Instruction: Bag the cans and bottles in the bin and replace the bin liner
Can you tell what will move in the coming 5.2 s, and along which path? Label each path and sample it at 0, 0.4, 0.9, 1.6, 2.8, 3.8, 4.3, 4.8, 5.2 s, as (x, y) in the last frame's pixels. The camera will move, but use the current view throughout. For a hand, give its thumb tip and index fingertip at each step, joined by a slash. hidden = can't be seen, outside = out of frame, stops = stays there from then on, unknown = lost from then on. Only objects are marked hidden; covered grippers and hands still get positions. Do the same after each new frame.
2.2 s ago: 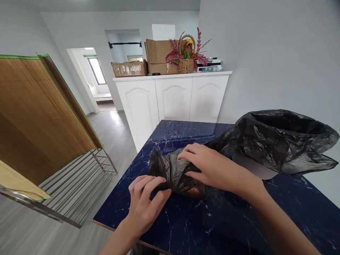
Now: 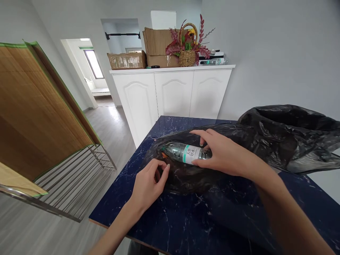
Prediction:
black plastic bag: (189, 174) (192, 184) (187, 182) (191, 179) hidden (198, 182) (198, 183) (198, 183) (199, 186)
clear bottle with teal cap: (186, 154) (169, 160) (123, 139) (136, 144) stops
clear bottle with teal cap: hidden hidden (193, 163) (194, 161) (188, 154) (116, 155) (120, 155) (116, 156) (116, 156)
orange soda can: hidden hidden hidden hidden hidden (194, 168) (196, 170) (193, 162) (186, 158)
left hand: (169, 167)/(168, 169) (160, 155)/(165, 148) (131, 136)/(120, 128) (144, 143)/(128, 135) (176, 156)/(175, 149) (118, 142)/(117, 139) (122, 140)/(121, 138) (120, 144)/(100, 134) (139, 160)/(133, 152)
right hand: (195, 160)/(190, 133) (189, 170)/(180, 142) (193, 163)/(191, 165) (193, 164)/(193, 158) unknown

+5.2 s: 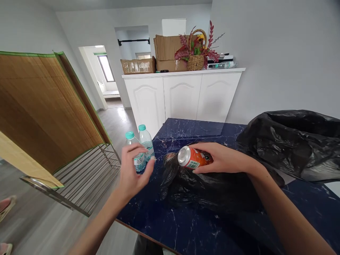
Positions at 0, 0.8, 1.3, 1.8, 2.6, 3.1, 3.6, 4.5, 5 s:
black plastic bag: (207, 186) (205, 187) (208, 188) (208, 186) (203, 187) (204, 186) (205, 185) (202, 186) (199, 188)
orange soda can: (195, 158) (145, 170) (123, 175) (116, 173) (133, 168) stops
orange soda can: hidden hidden hidden hidden (182, 172) hidden hidden (126, 187) (121, 181)
left hand: (151, 158)/(147, 151) (152, 180)/(143, 166) (132, 178)/(121, 172) (125, 173)/(118, 168) (141, 174)/(127, 163) (150, 191)/(146, 185) (183, 191)/(184, 178) (135, 189)/(121, 176) (130, 183)/(116, 172)
right hand: (193, 171)/(185, 153) (194, 159)/(197, 170) (198, 167)/(188, 160) (192, 163)/(185, 156) (176, 174)/(184, 176) unknown

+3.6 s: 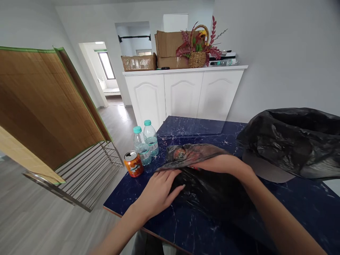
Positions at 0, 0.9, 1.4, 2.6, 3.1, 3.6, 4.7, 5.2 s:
black plastic bag: (205, 181) (202, 182) (198, 184) (235, 236) (239, 226) (226, 221) (202, 212) (198, 204)
orange soda can: hidden (126, 182) (122, 177) (122, 174) stops
left hand: (182, 187)/(184, 174) (135, 184)/(121, 172) (130, 178)/(116, 168) unknown

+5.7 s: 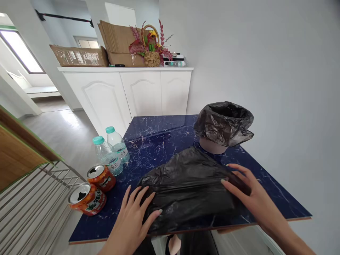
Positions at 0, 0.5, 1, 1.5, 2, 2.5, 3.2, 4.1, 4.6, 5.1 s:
black plastic bag: (190, 191) (189, 200) (183, 195) (187, 195) (180, 190) (184, 194) (181, 193) (177, 180) (179, 179) (178, 182)
left hand: (156, 211)/(156, 193) (159, 202)/(159, 180) (157, 200)/(153, 178) (153, 194)/(151, 173) (161, 192)/(162, 172) (150, 202)/(151, 180) (151, 236)/(151, 218) (145, 197)/(151, 179) (143, 206)/(138, 189) (181, 202)/(184, 179)
right hand: (223, 180)/(225, 167) (237, 200)/(228, 180) (226, 205)/(231, 215) (241, 196)/(233, 190) (175, 195)/(170, 174) (175, 160)/(175, 152) (231, 212)/(211, 209) (177, 164)/(173, 155) (161, 238)/(152, 182) (184, 164)/(182, 157)

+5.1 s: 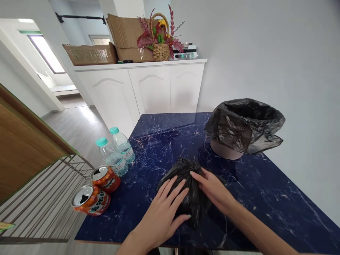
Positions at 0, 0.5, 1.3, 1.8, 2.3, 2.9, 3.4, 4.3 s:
black plastic bag: (184, 191) (199, 185) (193, 180) (193, 179) (209, 183) (250, 174) (257, 175) (264, 178)
left hand: (186, 215)/(191, 190) (186, 204)/(190, 182) (177, 170)/(174, 153) (183, 184)/(187, 168) (170, 181)/(169, 166) (171, 182)/(170, 168) (171, 182)/(172, 171) (153, 207)/(155, 188)
right hand: (192, 172)/(189, 162) (192, 196)/(187, 173) (197, 183)/(193, 166) (199, 179)/(197, 165) (223, 177)/(223, 174) (261, 169)/(264, 159) (239, 172)/(241, 160) (227, 203)/(227, 180)

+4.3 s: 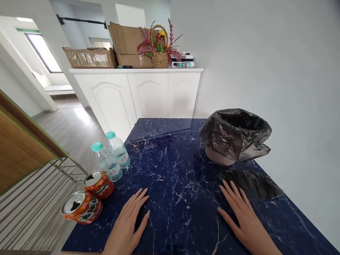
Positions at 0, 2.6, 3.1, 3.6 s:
small bin with black liner: (234, 137) (230, 136) (200, 151) hidden
right hand: (220, 211)/(221, 187) (256, 120)/(252, 123) (221, 127)/(217, 132) unknown

